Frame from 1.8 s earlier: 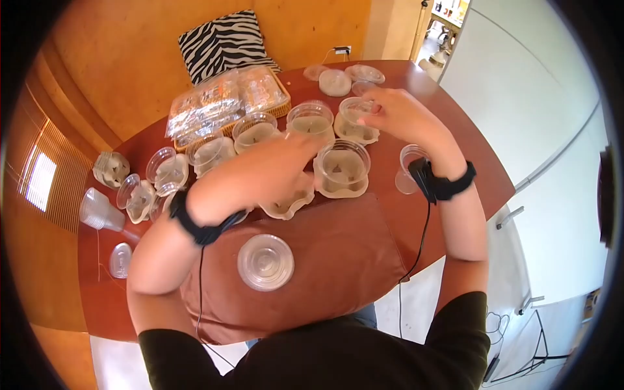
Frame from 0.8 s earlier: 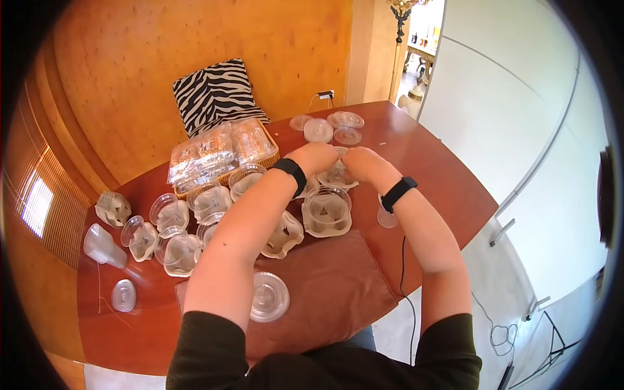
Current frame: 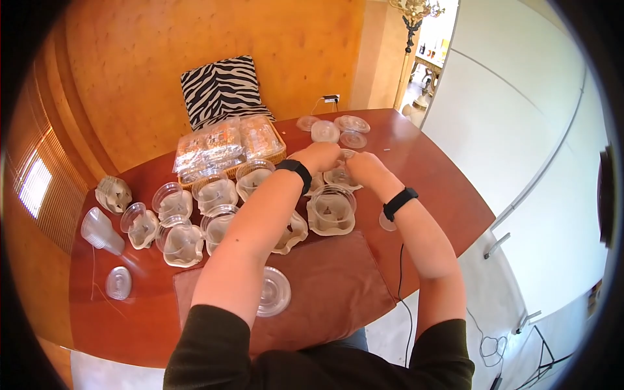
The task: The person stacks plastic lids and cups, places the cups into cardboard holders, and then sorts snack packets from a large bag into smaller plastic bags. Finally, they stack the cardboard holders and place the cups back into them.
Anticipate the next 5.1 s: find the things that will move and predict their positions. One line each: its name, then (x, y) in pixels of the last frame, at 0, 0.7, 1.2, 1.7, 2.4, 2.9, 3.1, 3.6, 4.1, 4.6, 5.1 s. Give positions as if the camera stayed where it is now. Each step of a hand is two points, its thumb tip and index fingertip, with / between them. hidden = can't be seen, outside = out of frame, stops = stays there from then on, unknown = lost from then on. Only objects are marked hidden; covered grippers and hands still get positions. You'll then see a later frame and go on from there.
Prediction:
clear plastic lid: (344, 158) (352, 131) (266, 271) (264, 290) stops
clear plastic cup: (331, 206) (331, 206) (331, 206) (331, 206) (331, 206) (333, 204) (352, 182) (399, 200) (357, 170) (223, 199) (224, 222)
clear plastic cup: (389, 218) (389, 218) (389, 218) (389, 218) (389, 218) (389, 218) (389, 218) (394, 219) (335, 186) (211, 209) (219, 229)
left hand: (336, 166)/(340, 160) (330, 165)/(334, 128) (237, 237)/(245, 200) (255, 316)/(265, 270) (288, 291)/(297, 251) (311, 266)/(318, 232) (311, 262)/(317, 229) (236, 248)/(230, 204) (198, 230)/(186, 196) (182, 229)/(169, 199) (191, 233)/(178, 199)
right hand: (346, 172)/(352, 170) (372, 126)/(374, 121) (276, 251)/(273, 251) (285, 266)/(285, 249) (323, 226)/(327, 181) (328, 219)/(332, 178) (349, 204)/(357, 160) (389, 222)/(406, 183) (345, 197)/(355, 146) (218, 233)/(204, 184) (257, 206)/(257, 165)

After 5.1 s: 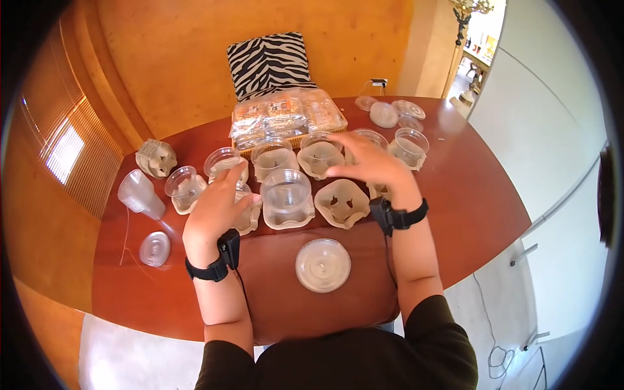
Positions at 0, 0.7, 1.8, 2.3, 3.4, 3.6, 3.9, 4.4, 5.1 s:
clear plastic cup: (409, 145) (408, 144) (386, 112) (368, 145) (324, 124) (320, 148) stops
clear plastic cup: (370, 140) (370, 140) (384, 127) (368, 153) (326, 141) (324, 156) hidden hidden hidden
left hand: (255, 199)/(243, 162) (383, 158)/(392, 140) (387, 128)/(387, 122) (369, 157)/(375, 153) (319, 140)/(318, 137) (313, 150)/(316, 133) (231, 173)/(226, 149) (200, 195)/(202, 171) (212, 204)/(216, 194)
right hand: (331, 176)/(330, 136) (405, 164)/(424, 132) (409, 163)/(422, 143) (376, 185)/(375, 171) (376, 189)/(370, 163) (378, 193)/(373, 165) (349, 199)/(338, 167) (238, 228)/(224, 182) (234, 216)/(218, 177)

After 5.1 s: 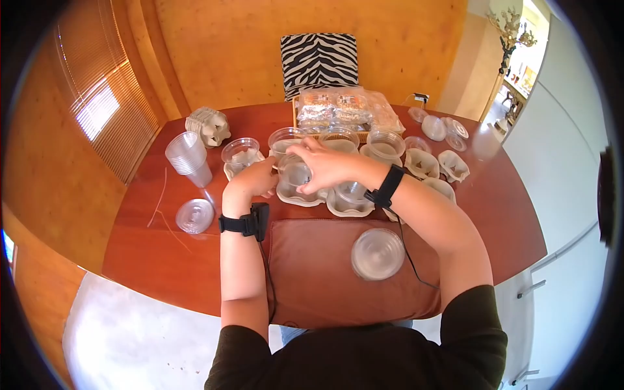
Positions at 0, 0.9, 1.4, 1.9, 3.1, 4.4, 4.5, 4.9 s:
clear plastic cup: (287, 141) (287, 141) (288, 145) (290, 149) (356, 173) (353, 178) stops
clear plastic cup: (242, 154) (242, 154) (242, 154) (242, 154) (242, 156) (239, 128) (253, 116) (361, 134)
clear plastic cup: (296, 172) (352, 168) (354, 179) (354, 179) hidden hidden hidden hidden
left hand: (275, 178)/(279, 170) (270, 183)/(262, 185) (273, 169)/(274, 162) (285, 184)/(286, 171) (247, 161)/(242, 145) (237, 178)/(232, 165) (236, 176)/(231, 166) (253, 153)/(243, 140)
right hand: (302, 193)/(290, 152) (363, 186)/(344, 139) (293, 160)/(278, 120) (293, 165)/(277, 131) (376, 190)/(349, 134) (256, 132)/(261, 131) (274, 121)/(280, 120) (391, 150)/(390, 147)

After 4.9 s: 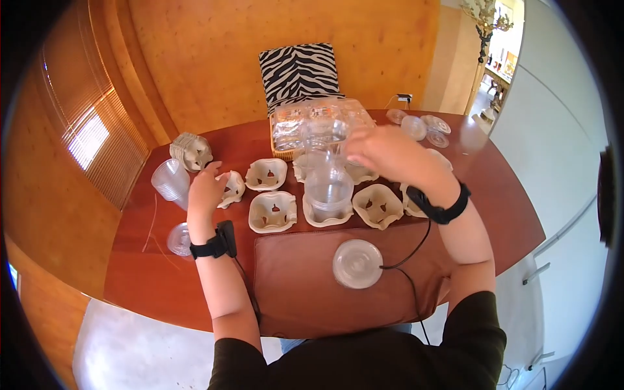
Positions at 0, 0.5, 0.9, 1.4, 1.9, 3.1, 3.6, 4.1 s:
clear plastic cup: hidden (365, 150) (365, 150) (365, 150) (365, 150) hidden (364, 133) (341, 121)
clear plastic cup: hidden (367, 156) (367, 156) (367, 156) (367, 156) (367, 163) (367, 150) (349, 142)
clear plastic cup: (310, 160) (310, 160) (314, 155) (307, 154) (307, 125) hidden hidden hidden
clear plastic cup: (326, 147) (329, 186) (329, 186) (329, 186) (329, 186) hidden hidden hidden
left hand: (229, 175)/(220, 164) (296, 160)/(290, 165) (300, 151)/(296, 155) (295, 149)/(289, 153) (292, 119)/(290, 120) (360, 171)/(365, 164) (358, 144)/(356, 143) (314, 158)/(315, 151)
right hand: (353, 160)/(353, 157) (365, 190)/(353, 164) (345, 205)/(334, 172) (347, 179)/(343, 161) (364, 162)/(365, 147) (369, 193)/(359, 177) (367, 195)/(360, 179) (373, 183)/(370, 159)

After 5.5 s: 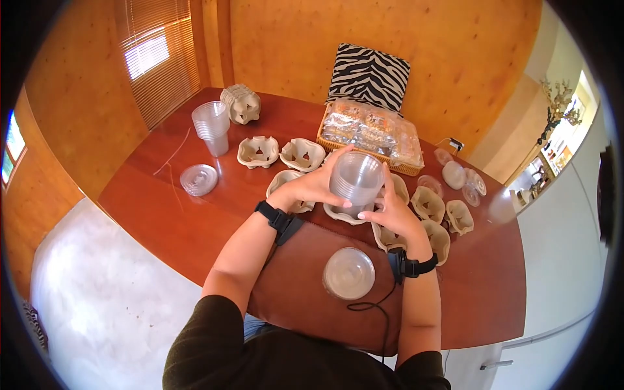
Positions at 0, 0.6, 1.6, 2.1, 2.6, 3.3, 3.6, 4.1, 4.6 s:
clear plastic cup: (356, 181) (286, 113) (178, 145) stops
cardboard cup holder: (388, 235) (388, 235) (388, 235) (388, 235) (391, 229) (352, 208) (355, 211) (355, 211) hidden
cardboard cup holder: (396, 189) (396, 189) (396, 189) (396, 189) (396, 189) (396, 189) (388, 188) (399, 170) (362, 205)
left hand: (349, 208)/(352, 145) (297, 145)/(259, 87) (194, 148)/(153, 136) (260, 113)/(253, 85) (345, 183)/(350, 162) (347, 180)/(344, 172) (344, 204)/(352, 188) (361, 171)/(361, 159) (341, 199)/(351, 178)
right hand: (361, 215)/(383, 166) (367, 216)/(370, 182) (362, 230)/(362, 196) (397, 220)/(401, 187) (400, 252)/(397, 238) (361, 221)/(363, 205) (393, 210)/(393, 195) (403, 189)/(401, 184) (346, 226)/(348, 215)

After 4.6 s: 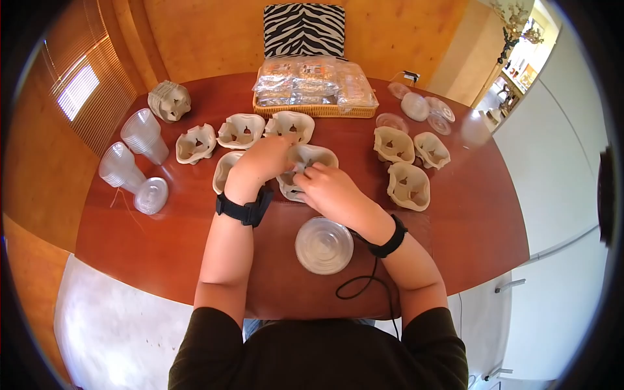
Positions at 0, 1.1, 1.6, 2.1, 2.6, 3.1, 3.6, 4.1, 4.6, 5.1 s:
cardboard cup holder: (310, 170) (308, 187) (308, 187) hidden hidden hidden hidden hidden hidden hidden
cardboard cup holder: (228, 173) (242, 167) (307, 160) (311, 175) hidden hidden hidden hidden hidden hidden
cardboard cup holder: (394, 145) (394, 145) (388, 144) (353, 114) (307, 166) (307, 170) (314, 178) hidden hidden hidden
cardboard cup holder: (241, 131) (241, 131) (241, 131) (241, 131) (242, 130) (231, 123) (303, 137) (313, 174) (325, 187) (325, 187)
cardboard cup holder: (409, 186) (409, 186) (409, 186) (409, 186) (409, 186) (409, 186) (416, 188) (419, 188) (381, 143) (334, 153)
left hand: (291, 166)/(296, 140) (223, 157)/(222, 146) (289, 138)/(285, 134) (287, 157)/(288, 140) (242, 153)/(245, 136) (236, 134)/(241, 127) (291, 163)/(308, 154) (301, 189)/(306, 179) (331, 176)/(360, 142) (294, 172)/(309, 165)
right hand: (304, 195)/(302, 183) (380, 164)/(376, 154) (384, 154)/(384, 151) (366, 130)/(369, 118) (299, 194)/(290, 167) (307, 191)/(303, 174) (365, 168)/(370, 141) (435, 186)/(438, 179) (403, 128)/(399, 118) (412, 158)/(420, 143)

